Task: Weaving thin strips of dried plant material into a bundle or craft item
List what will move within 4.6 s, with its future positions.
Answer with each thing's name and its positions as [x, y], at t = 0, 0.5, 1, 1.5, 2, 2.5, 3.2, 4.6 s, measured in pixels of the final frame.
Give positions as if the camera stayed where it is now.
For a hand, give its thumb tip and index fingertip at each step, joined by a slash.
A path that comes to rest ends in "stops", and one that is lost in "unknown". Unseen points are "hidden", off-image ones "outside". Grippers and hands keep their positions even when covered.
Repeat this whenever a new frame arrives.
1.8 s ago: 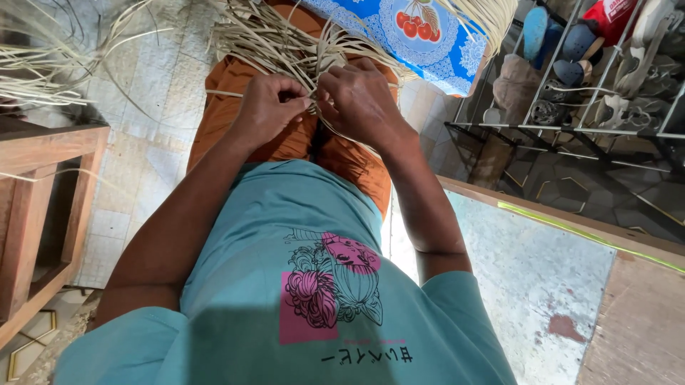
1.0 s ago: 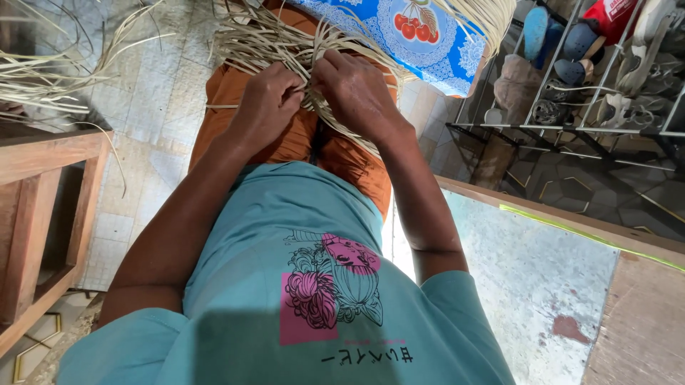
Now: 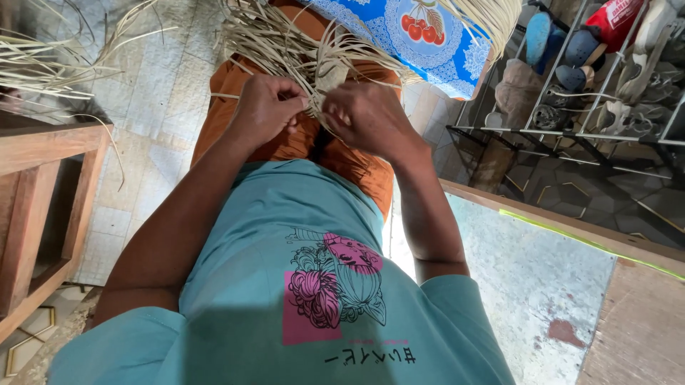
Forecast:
woven piece with loose dried plant strips: [324, 70] [334, 71] [350, 83] [361, 84] [357, 92] [359, 92] [359, 89] [346, 72]
left hand: [307, 100]/[308, 105] [330, 84]/[326, 91] [345, 96]/[334, 104] [349, 103]/[348, 101] [344, 102]/[341, 107] [343, 106]/[339, 113] [345, 106]/[344, 109] [340, 94]/[330, 105]
right hand: [326, 106]/[331, 114] [335, 105]/[329, 83] [346, 116]/[341, 119] [357, 94]/[362, 118] [369, 114]/[367, 116] [343, 126]/[350, 131] [363, 106]/[363, 123] [343, 79]/[349, 82]

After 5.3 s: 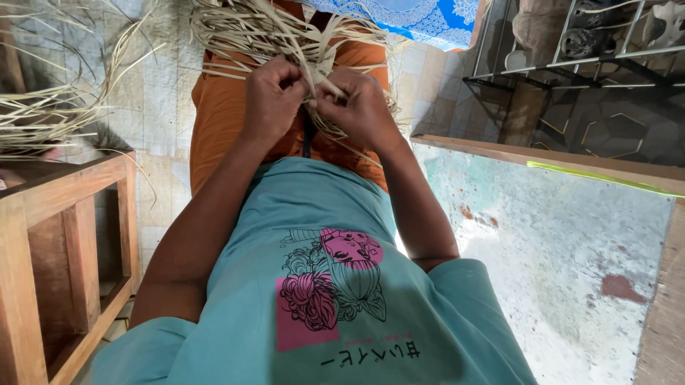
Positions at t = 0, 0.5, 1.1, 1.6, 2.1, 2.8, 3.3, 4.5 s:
left hand: [309, 76]/[308, 86] [306, 78]/[308, 88] [312, 78]/[310, 87] [314, 81]/[311, 91] [311, 81]/[308, 92] [314, 74]/[305, 92] [309, 69]/[310, 80] outside
right hand: [317, 99]/[320, 100] [324, 96]/[346, 109] [320, 99]/[343, 109] [321, 74]/[331, 89] [306, 62]/[305, 74] [320, 62]/[319, 59] [321, 80]/[326, 83] [330, 125]/[336, 126]

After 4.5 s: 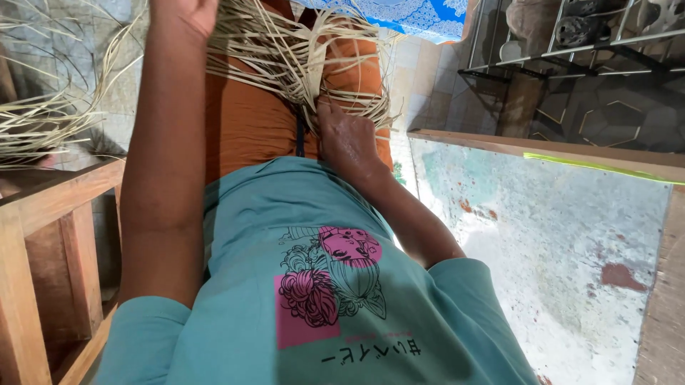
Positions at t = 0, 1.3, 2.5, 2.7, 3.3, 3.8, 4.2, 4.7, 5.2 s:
woven piece with loose dried plant strips: [310, 66] [299, 56] [280, 53] [278, 53] [272, 50] [291, 49] [296, 52] [303, 56] [300, 57]
left hand: outside [294, 74]/[294, 83] [285, 72]/[286, 76] [289, 72]/[288, 75] [287, 72]/[285, 71] [279, 76]/[281, 83] [291, 74]/[287, 78] [294, 75]/[289, 82] [285, 69]/[286, 89]
right hand: [321, 123]/[327, 124] [311, 69]/[300, 55] [289, 51]/[286, 50] [289, 51]/[286, 55] [274, 61]/[278, 64] [295, 97]/[295, 95] [319, 117]/[333, 123] [412, 110]/[407, 118] [337, 86]/[341, 82]

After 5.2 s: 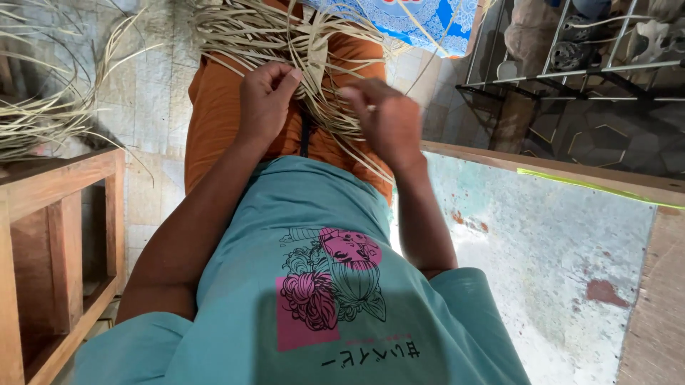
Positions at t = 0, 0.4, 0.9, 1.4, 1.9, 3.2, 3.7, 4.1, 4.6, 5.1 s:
woven piece with loose dried plant strips: [314, 60] [312, 61] [309, 53] [310, 51] [327, 31] [303, 41] [302, 35] [297, 22] [288, 26] [316, 39]
left hand: [298, 71]/[297, 90] [301, 54]/[292, 50] outside [309, 69]/[300, 79] [328, 42]/[312, 57] [316, 58]/[312, 63] [307, 46]/[305, 51] [291, 62]/[293, 69] [300, 63]/[302, 66] [305, 53]/[306, 70]
right hand: [349, 91]/[352, 88] [300, 111]/[317, 120] [302, 102]/[312, 111] [303, 97]/[310, 107] [305, 79]/[306, 91] [322, 53]/[308, 42] [306, 53]/[319, 56] [258, 60]/[265, 61] [301, 28]/[286, 33] [146, 142]/[176, 134]

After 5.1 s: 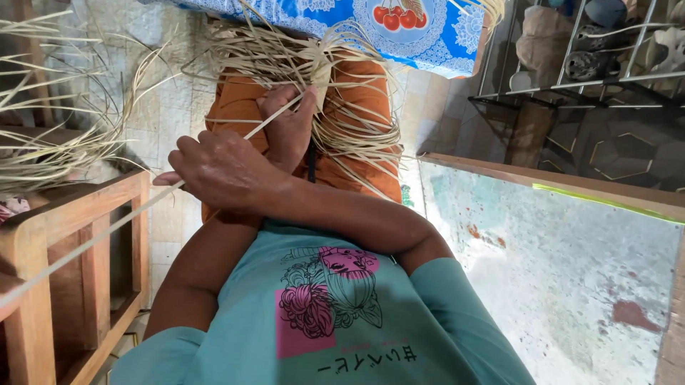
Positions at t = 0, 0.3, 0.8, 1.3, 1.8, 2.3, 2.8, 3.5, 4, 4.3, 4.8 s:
woven piece with loose dried plant strips: [319, 75] [319, 75] [309, 79] [310, 79] [306, 82] [286, 75] [283, 77] [300, 79] [299, 83] [306, 84] [308, 83]
left hand: [310, 86]/[312, 102] [292, 96]/[297, 87] [281, 86]/[274, 85] [296, 90]/[292, 96] [296, 101]/[296, 103] [295, 103]/[299, 94] [292, 102]/[297, 101] [295, 104]/[298, 104] [295, 103]/[292, 113] [297, 103]/[294, 116] [301, 106]/[299, 118]
right hand: [161, 180]/[189, 169] [245, 155]/[220, 109] [310, 98]/[331, 117] [308, 105]/[336, 122] [308, 111]/[325, 120] [283, 95]/[285, 96] [278, 98]/[290, 104] [303, 118]/[309, 122] [304, 121]/[324, 130] [322, 127]/[320, 126] [321, 127]/[327, 127]

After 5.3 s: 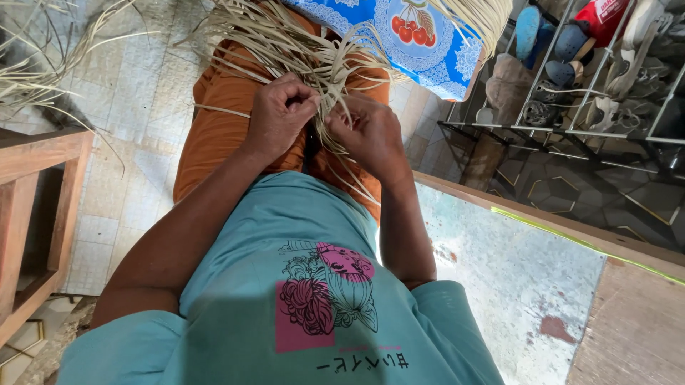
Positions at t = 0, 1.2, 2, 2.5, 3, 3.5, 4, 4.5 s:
left hand: [317, 96]/[315, 105] [314, 95]/[318, 95] [316, 90]/[318, 95] [321, 96]/[321, 100] [319, 98]/[317, 107] [322, 95]/[318, 100] [315, 83]/[318, 92] [322, 85]/[316, 89]
right hand: [327, 115]/[337, 126] [316, 100]/[327, 113] [330, 118]/[334, 124] [328, 107]/[333, 114] [331, 77]/[356, 90] [341, 90]/[336, 88] [331, 98]/[340, 104] [340, 115]/[413, 79]

